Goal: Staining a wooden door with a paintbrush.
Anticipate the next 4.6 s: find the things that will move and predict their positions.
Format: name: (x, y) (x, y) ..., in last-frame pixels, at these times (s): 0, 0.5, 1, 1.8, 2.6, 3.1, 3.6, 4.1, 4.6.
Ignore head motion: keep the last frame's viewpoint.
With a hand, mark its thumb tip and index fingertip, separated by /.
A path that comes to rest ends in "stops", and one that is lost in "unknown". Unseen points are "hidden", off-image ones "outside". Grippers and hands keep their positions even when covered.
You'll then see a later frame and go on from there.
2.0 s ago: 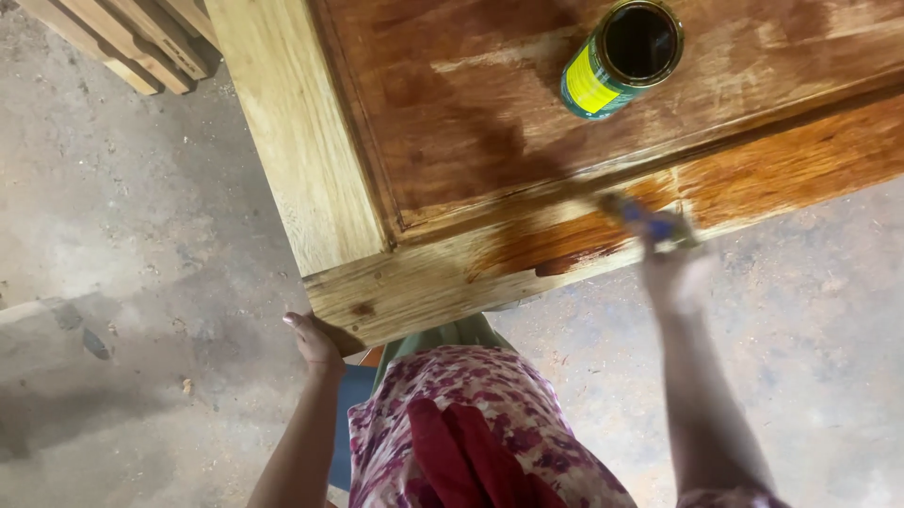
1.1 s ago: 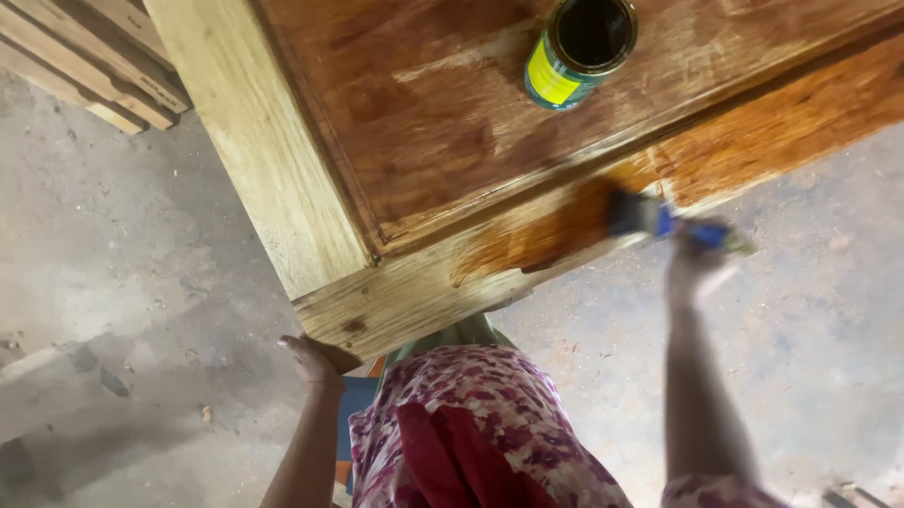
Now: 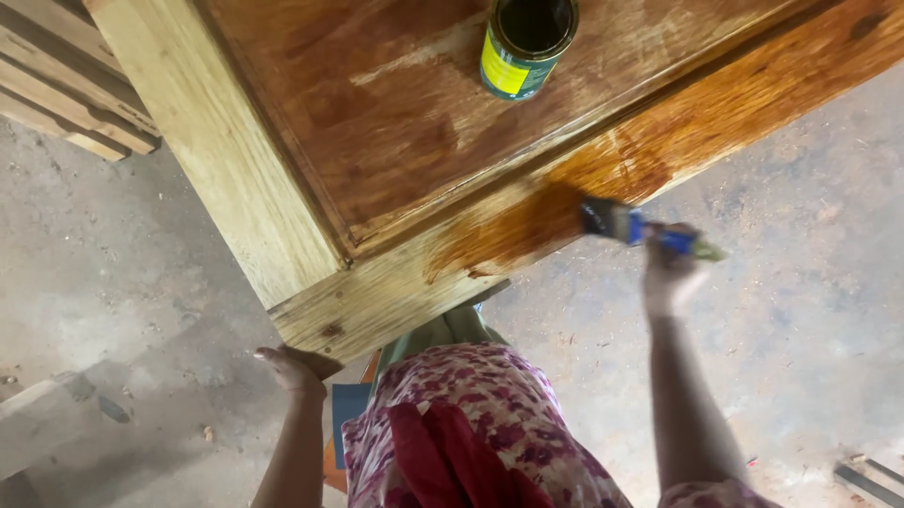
blue-handled paintbrush: (646, 231) (679, 259) (685, 252) (730, 204) (755, 199) (532, 311) (651, 205) (474, 226) (470, 176)
left hand: (256, 350)/(293, 333) (257, 346)/(292, 333) (249, 364)/(295, 345) (245, 391)/(292, 367) (246, 381)/(286, 359) (244, 375)/(287, 355) (240, 377)/(288, 347) (235, 333)/(274, 306) (212, 289)/(247, 272)
right hand: (644, 226)/(659, 231) (672, 257)/(688, 259) (681, 255)/(696, 253) (739, 198)/(769, 195) (763, 185)/(791, 191) (545, 296)/(549, 292) (651, 204)/(654, 204) (470, 242)/(467, 236) (464, 181)/(473, 169)

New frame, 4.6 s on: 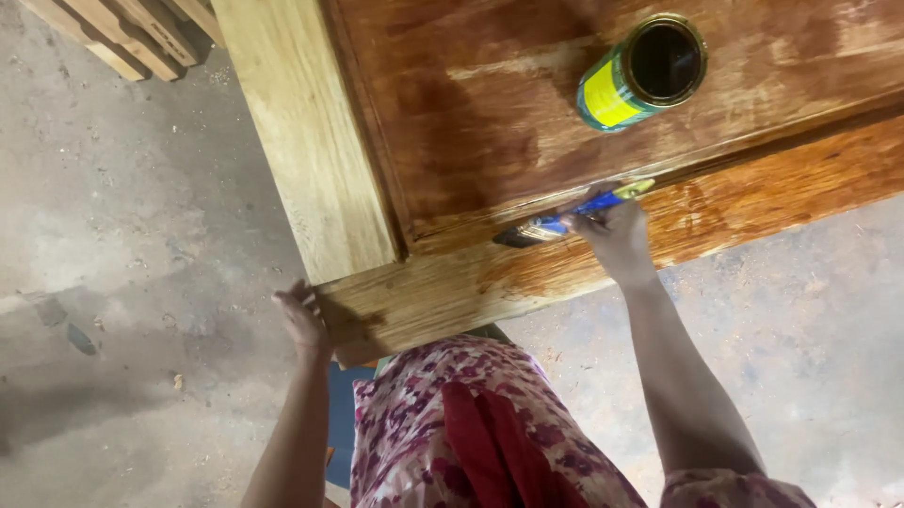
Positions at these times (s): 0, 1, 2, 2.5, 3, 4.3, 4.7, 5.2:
blue-handled paintbrush: (572, 216) (533, 213) (629, 215) (705, 203) (554, 255) (612, 203) (497, 243) (620, 241)
left hand: (272, 291)/(303, 275) (333, 273)/(315, 230) (304, 273)/(286, 254) (309, 276)/(289, 262) (311, 279)/(289, 265) (331, 262)/(303, 248) (330, 262)/(306, 249) (350, 258)/(325, 244)
right hand: (564, 220)/(577, 210) (547, 211)/(543, 207) (653, 214)/(659, 206) (694, 212)/(703, 202) (543, 260)/(563, 255) (606, 202)/(610, 203) (475, 236)/(493, 238) (611, 238)/(617, 242)

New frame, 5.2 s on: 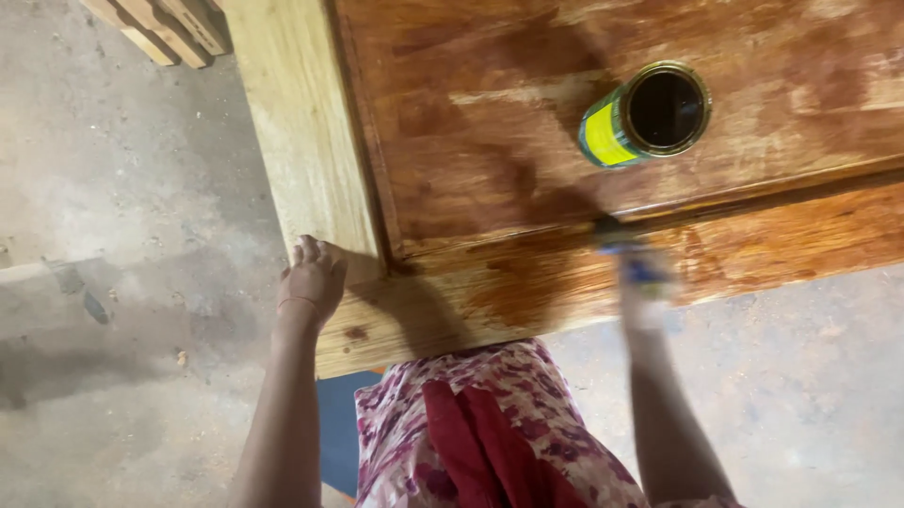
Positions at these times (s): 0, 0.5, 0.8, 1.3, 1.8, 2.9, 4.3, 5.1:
blue-handled paintbrush: (630, 254) (495, 274) (600, 263) (625, 251) (481, 291) (823, 179) (849, 189) (662, 269)
left hand: (348, 261)/(323, 245) (348, 271)/(335, 244) (346, 273)/(333, 242) (348, 273)/(336, 242) (351, 275)/(338, 244) (354, 275)/(343, 253) stops
right hand: (620, 250)/(627, 255) (489, 286)/(499, 276) (585, 257)/(594, 269) (620, 248)/(616, 254) (488, 297)/(492, 293) (814, 176)/(848, 182) (832, 188)/(866, 183) (663, 265)/(670, 265)

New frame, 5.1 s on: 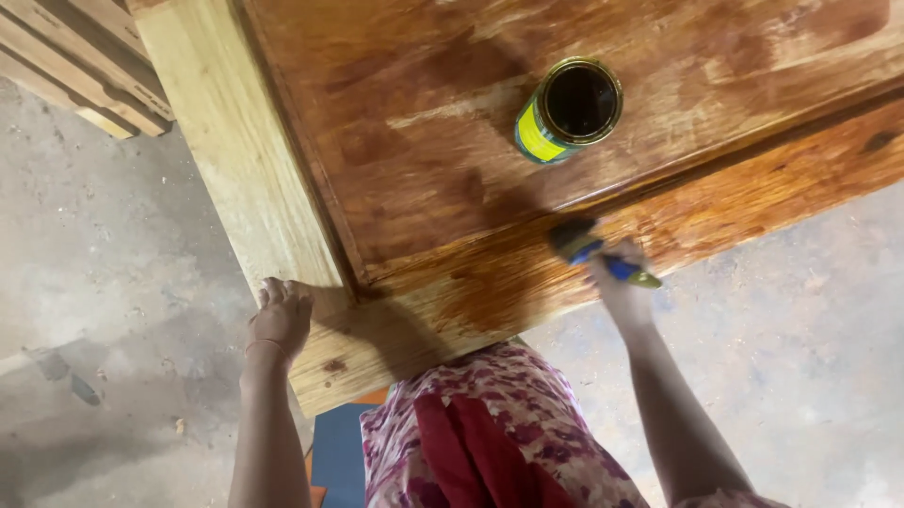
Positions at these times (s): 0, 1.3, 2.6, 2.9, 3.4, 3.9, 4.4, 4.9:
blue-handled paintbrush: (602, 257) (658, 57) (607, 8) outside outside outside (634, 213) (643, 206)
left hand: (305, 296)/(291, 284) (303, 296)/(294, 278) (303, 292)/(296, 272) (303, 287)/(295, 270) (307, 288)/(295, 269) (307, 296)/(293, 276) (332, 297)/(312, 275) (400, 330)/(377, 296)
right hand: (602, 253)/(607, 252) (656, 59)/(679, 48) (596, 12)/(604, 10) outside (512, 13)/(544, 3) outside (650, 197)/(654, 199) (639, 209)/(652, 201)

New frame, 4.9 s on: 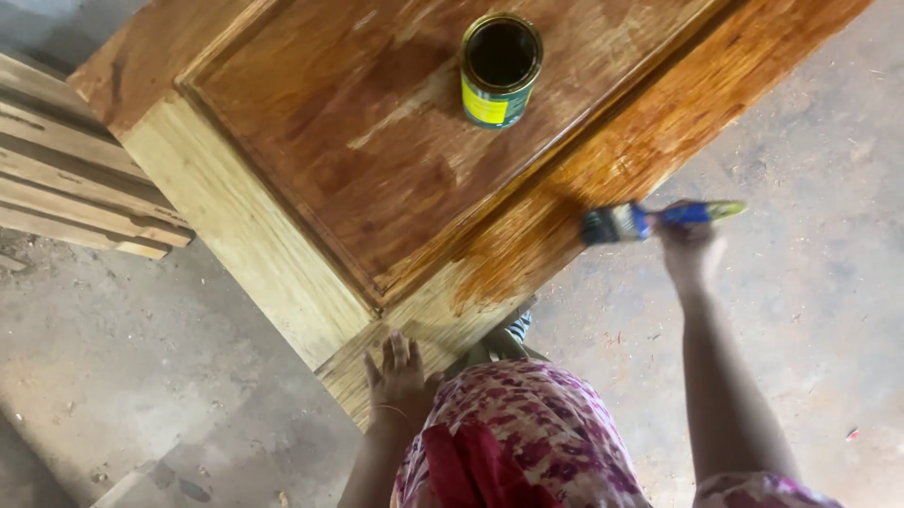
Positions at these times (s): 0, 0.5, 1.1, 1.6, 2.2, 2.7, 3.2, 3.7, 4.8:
blue-handled paintbrush: (657, 217) (507, 311) (700, 155) (653, 191) (717, 231) (725, 237) (739, 222) (694, 250) (684, 124)
left hand: (438, 369)/(410, 338) (451, 384)/(425, 351) (443, 415)/(435, 388) (448, 432)/(450, 427) (404, 470)/(405, 479) (401, 463)/(407, 469) (418, 473)/(409, 463) (415, 466)/(406, 471) (378, 428)/(380, 433)
right hand: (653, 221)/(665, 211) (500, 333)/(498, 305) (684, 163)/(689, 154) (647, 187)/(646, 193) (713, 225)/(722, 225) (715, 240)/(735, 239) (734, 215)/(758, 212) (697, 245)/(720, 240) (676, 116)/(688, 112)

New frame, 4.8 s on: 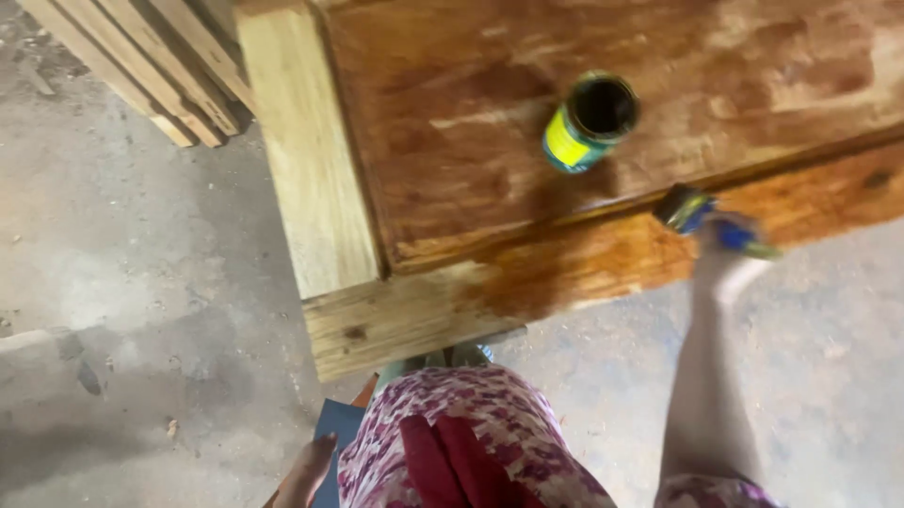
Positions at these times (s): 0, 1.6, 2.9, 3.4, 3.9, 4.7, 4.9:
blue-handled paintbrush: (712, 223) (657, 53) (713, 47) (706, 114) (690, 120) (413, 176) (392, 128)
right hand: (706, 213)/(718, 213) (641, 64)/(660, 52) (730, 67)/(724, 59) (730, 120)/(729, 119) (662, 188)/(665, 175) (429, 189)/(426, 198) (396, 132)/(404, 146)

